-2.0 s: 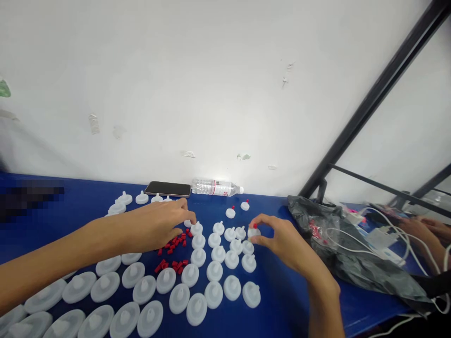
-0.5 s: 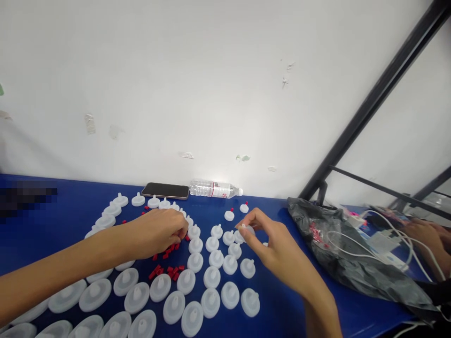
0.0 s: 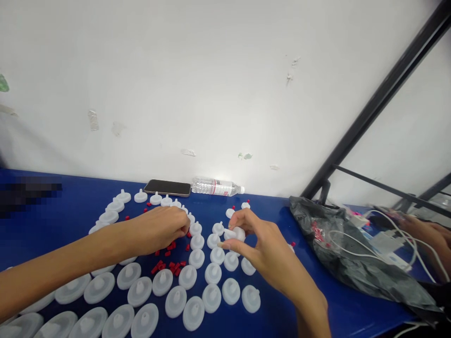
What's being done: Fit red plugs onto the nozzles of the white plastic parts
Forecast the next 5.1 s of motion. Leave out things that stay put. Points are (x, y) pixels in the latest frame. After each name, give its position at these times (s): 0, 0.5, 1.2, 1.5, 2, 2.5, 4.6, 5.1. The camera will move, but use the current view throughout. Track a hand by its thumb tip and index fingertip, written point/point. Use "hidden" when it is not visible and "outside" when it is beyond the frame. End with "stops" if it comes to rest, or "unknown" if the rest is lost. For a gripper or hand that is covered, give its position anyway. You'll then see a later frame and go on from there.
white plastic nozzle cap: (237, 235) (237, 232) (230, 232) (231, 230) (229, 232) (231, 232) (271, 245) hidden
small red plug: hidden (189, 234) (211, 227) (209, 226) (210, 224) (213, 228) (270, 230) hidden
left hand: (177, 229)/(177, 241) (180, 227)/(181, 237) (220, 227)/(215, 233) (216, 225)/(211, 233) (217, 224)/(214, 226) (207, 227)/(201, 235) unknown
right hand: (221, 240)/(229, 229) (219, 239)/(229, 232) (216, 248)/(221, 225) (216, 246)/(221, 224) (215, 247)/(221, 224) (216, 244)/(220, 223) (256, 228)/(251, 218) (253, 237)/(248, 238)

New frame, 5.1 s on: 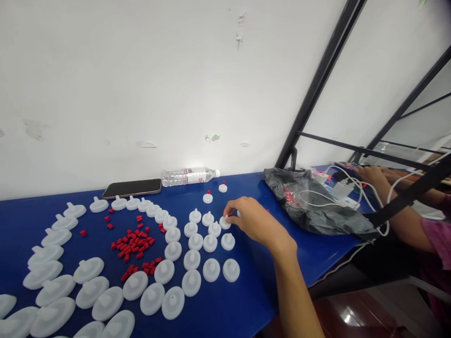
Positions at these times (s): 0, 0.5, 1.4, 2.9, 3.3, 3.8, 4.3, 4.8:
white plastic nozzle cap: (225, 222) (220, 204) (183, 222) (161, 228) (132, 239) (202, 208) (225, 217) (212, 216)
small red plug: hidden hidden (164, 224) hidden hidden (198, 204) (221, 218) (214, 219)
right hand: (229, 217)/(224, 219) (215, 203)/(216, 208) (171, 235)/(174, 200) (165, 241)/(163, 203) (154, 249)/(148, 201) (203, 205)/(203, 206) (233, 205)/(227, 207) (221, 238)/(225, 245)

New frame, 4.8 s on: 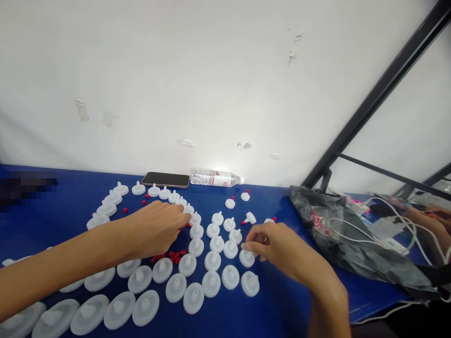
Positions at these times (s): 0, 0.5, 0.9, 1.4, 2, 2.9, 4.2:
white plastic nozzle cap: (247, 256) (248, 236) (232, 228) (229, 220) (227, 208) (265, 216) (257, 225)
small red plug: hidden hidden hidden (217, 211) (211, 203) (259, 211) (252, 231)
left hand: (174, 226)/(175, 232) (189, 213)/(190, 222) (222, 222)/(225, 223) (219, 210)/(223, 216) (206, 206)/(199, 224) (200, 193)/(203, 198) (201, 210)/(192, 223)
right hand: (244, 244)/(247, 253) (248, 230)/(251, 236) (223, 230)/(224, 221) (215, 226)/(224, 207) (215, 218)/(216, 190) (255, 213)/(255, 216) (259, 222)/(250, 220)

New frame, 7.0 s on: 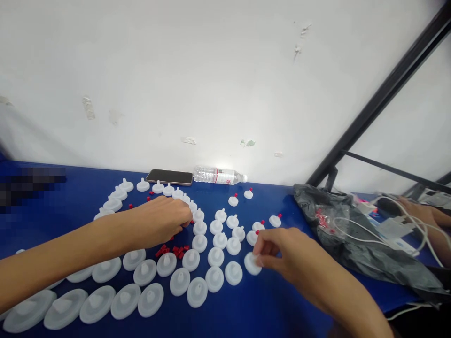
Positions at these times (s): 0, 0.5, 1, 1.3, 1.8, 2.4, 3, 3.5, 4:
white plastic nozzle cap: (253, 263) (238, 221) (227, 224) (228, 222) (231, 218) (228, 213) (230, 221) (261, 263) (264, 264)
small red plug: (192, 222) (197, 220) (206, 217) (213, 215) (217, 209) (212, 210) (243, 236) (260, 251) (273, 258)
left hand: (173, 223)/(178, 234) (175, 223)/(188, 228) (209, 214)/(220, 216) (219, 213)/(222, 217) (219, 212)/(222, 217) (206, 208)/(192, 230) (217, 215)/(204, 231) (177, 234)/(177, 242) unknown
right hand: (258, 260)/(258, 265) (240, 218)/(239, 225) (208, 228)/(219, 202) (208, 227)/(220, 198) (209, 228)/(221, 197) (221, 223)/(220, 199) (228, 226)/(222, 219) (259, 252)/(255, 256) (265, 236)/(257, 233)

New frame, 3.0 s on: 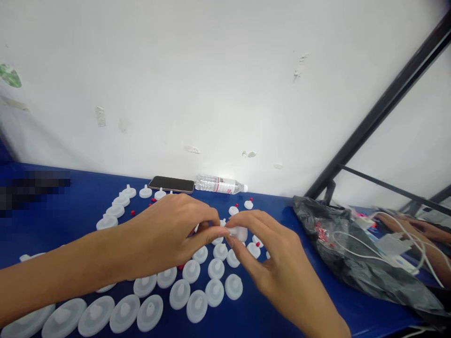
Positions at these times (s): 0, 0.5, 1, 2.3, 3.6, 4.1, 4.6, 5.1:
white plastic nozzle cap: (238, 234) (265, 276) (268, 278) stops
white plastic nozzle cap: (239, 244) (239, 244) (239, 244) (242, 226) (234, 235) (243, 229) (241, 229) (235, 231)
small red plug: (245, 247) (262, 264) (275, 271) stops
small red plug: hidden hidden hidden (214, 222) (220, 230) (227, 224) hidden hidden
left hand: (222, 226)/(208, 241) (179, 243)/(179, 252) unknown
right hand: (232, 237)/(227, 230) (261, 264)/(257, 269) (267, 248)/(259, 244) (248, 220)/(246, 226) (216, 250)/(217, 214) (222, 237)/(235, 220) (226, 238)/(230, 211) (222, 239)/(220, 212)

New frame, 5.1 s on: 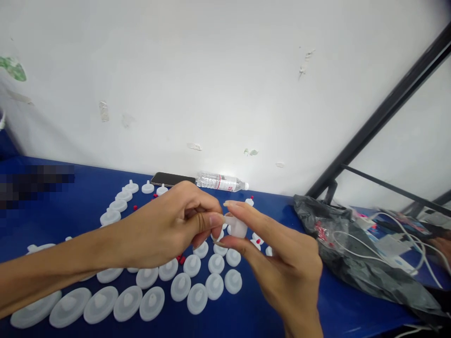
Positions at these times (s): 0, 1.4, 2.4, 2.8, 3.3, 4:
white plastic nozzle cap: (237, 226) (253, 223) (250, 229) (247, 233) (247, 233) hidden
white plastic nozzle cap: (233, 229) (233, 229) (236, 238) (235, 222) (230, 227) (231, 229)
small red plug: hidden (255, 215) (254, 224) (253, 228) hidden hidden
small red plug: hidden hidden hidden (210, 212) (216, 219) hidden
left hand: (232, 225)/(211, 248) (182, 246)/(177, 257) (182, 241)/(182, 250) (209, 214)/(214, 221) (218, 219)/(225, 224) (210, 229)/(208, 245)
right hand: (223, 234)/(222, 207) (252, 217)/(249, 220) (241, 230)/(237, 233) (230, 221)/(226, 221) (217, 231)/(220, 203) (217, 234)/(213, 205)

